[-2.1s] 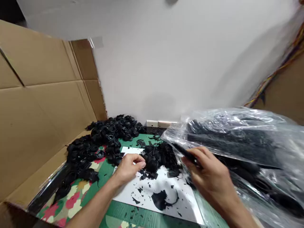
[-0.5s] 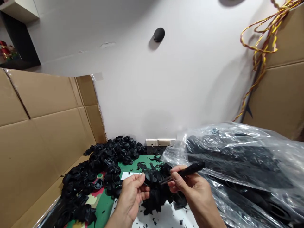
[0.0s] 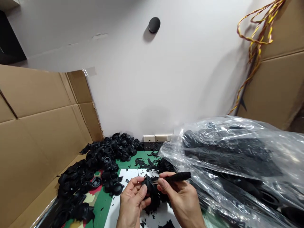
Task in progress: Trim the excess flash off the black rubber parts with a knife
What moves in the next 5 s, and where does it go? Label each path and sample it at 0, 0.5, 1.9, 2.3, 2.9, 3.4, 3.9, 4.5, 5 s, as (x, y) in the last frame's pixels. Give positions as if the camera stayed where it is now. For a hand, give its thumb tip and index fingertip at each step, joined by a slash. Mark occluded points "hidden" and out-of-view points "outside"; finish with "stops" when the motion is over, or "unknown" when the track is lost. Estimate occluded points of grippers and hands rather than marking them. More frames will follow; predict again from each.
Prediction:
black-handled trimming knife: (174, 178) (169, 182) (169, 184) (175, 176) (173, 183) (168, 197) (178, 177) (170, 191) (173, 178)
black ribbed round rubber part: (151, 192) (149, 195) (149, 200) (146, 203) (149, 202) (150, 203) (150, 205) (149, 204) (148, 208)
left hand: (148, 182)/(143, 179) (149, 185)/(141, 184) (146, 188)/(138, 185) (142, 191)/(134, 187) (149, 192)/(139, 187) (155, 200)/(146, 193) (146, 192)/(137, 189) (147, 191)/(137, 187) (141, 190)/(131, 186)
right hand: (159, 178)/(159, 176) (156, 182)/(155, 183) (155, 184)/(154, 186) (168, 175)/(166, 180) (156, 183)/(157, 183) (158, 186)/(154, 191) (165, 178)/(164, 178) (157, 190)/(155, 193) (164, 177)/(163, 180)

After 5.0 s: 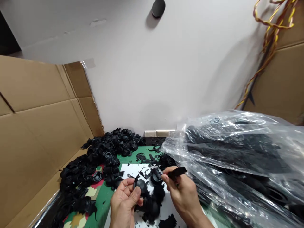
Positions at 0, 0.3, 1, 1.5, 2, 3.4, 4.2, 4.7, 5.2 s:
black-handled trimming knife: (175, 173) (181, 171) (159, 183) (171, 168) (173, 170) (156, 189) (174, 172) (162, 185) (171, 173)
black ribbed round rubber part: (149, 202) (148, 201) (152, 198) (153, 197) (149, 188) (148, 194) (139, 193) (143, 189) (146, 188)
left hand: (142, 184)/(132, 180) (143, 185)/(133, 181) (151, 197)/(147, 175) (152, 198)/(143, 181) (149, 192)/(145, 179) (150, 199)/(157, 195) (138, 187)/(141, 183) (145, 190)/(143, 180) (150, 193)/(144, 181)
right hand: (165, 172)/(165, 174) (167, 172)/(165, 172) (153, 185)/(153, 193) (164, 166)/(166, 172) (162, 170)/(161, 170) (152, 185)/(155, 195) (165, 170)/(161, 169) (147, 184)/(148, 192) (161, 172)/(156, 172)

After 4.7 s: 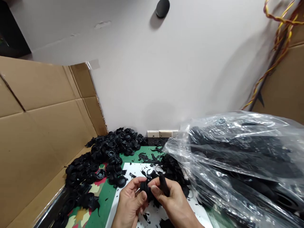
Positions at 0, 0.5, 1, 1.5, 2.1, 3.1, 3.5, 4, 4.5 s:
black-handled trimming knife: (163, 185) (173, 173) (177, 176) (172, 178) (186, 174) (158, 188) (149, 199) (165, 172) (166, 178)
black ribbed round rubber part: (145, 188) (148, 187) (147, 189) (149, 187) (135, 180) (145, 186) (147, 188) (149, 195) (146, 190)
left hand: (147, 189)/(145, 179) (151, 193)/(146, 181) (150, 192)/(145, 182) (152, 192)/(147, 183) (134, 179)/(133, 172) (143, 184)/(143, 178) (149, 189)/(147, 181) (147, 187)/(152, 185) (146, 186)/(149, 179)
right hand: (149, 184)/(149, 191) (163, 172)/(158, 172) (160, 179)/(162, 177) (158, 179)/(159, 180) (169, 174)/(170, 178) (156, 189)/(150, 194) (157, 200)/(149, 202) (168, 179)/(165, 181) (163, 177)/(168, 189)

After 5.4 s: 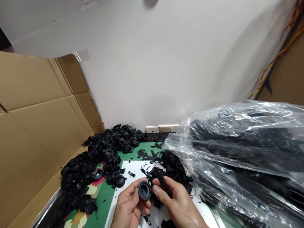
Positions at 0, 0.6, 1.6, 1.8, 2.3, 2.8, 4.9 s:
black-handled trimming knife: (161, 181) (161, 180) (150, 208) (148, 212) (174, 176) (167, 181) hidden
black ribbed round rubber part: (144, 191) (148, 192) (148, 193) stops
left hand: (143, 188)/(146, 180) (146, 189)/(149, 181) (146, 189)/(147, 185) (149, 192)/(148, 188) (144, 188)/(150, 187) (143, 186)/(148, 183) (146, 191)/(145, 194)
right hand: (152, 183)/(151, 184) (149, 184)/(148, 188) (159, 205)/(151, 206) (160, 208)/(152, 209) (167, 175)/(168, 184) (159, 183)/(157, 188) unknown

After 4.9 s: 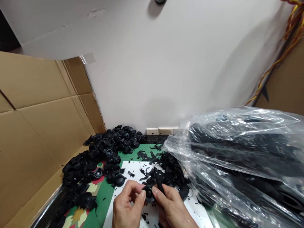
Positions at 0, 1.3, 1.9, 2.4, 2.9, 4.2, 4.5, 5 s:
black ribbed round rubber part: (149, 194) (153, 192) (153, 192) (154, 191) (156, 189) (156, 189) (156, 189) (155, 192)
left hand: (146, 189)/(144, 192) (145, 188)/(149, 198) (145, 189)/(151, 200) (141, 186)/(146, 195) (138, 182)/(139, 187) (147, 186)/(153, 198) (146, 186)/(151, 195) (148, 187)/(153, 196)

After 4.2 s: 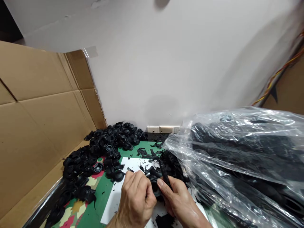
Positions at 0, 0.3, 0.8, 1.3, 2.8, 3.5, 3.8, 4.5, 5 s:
left hand: (146, 183)/(152, 194) (145, 182)/(149, 191) (147, 183)/(151, 193) (151, 187)/(154, 200) (145, 189)/(150, 199) (142, 181)/(147, 193) (136, 178)/(134, 193) (144, 191)/(151, 198) (149, 190)/(156, 200)
right hand: (155, 176)/(156, 187) (156, 175)/(160, 190) (154, 178)/(158, 191) (153, 180)/(153, 190) (153, 182)/(155, 193) (155, 178)/(155, 187) (154, 177)/(160, 190) (154, 182)/(155, 192) (154, 181)/(153, 188)

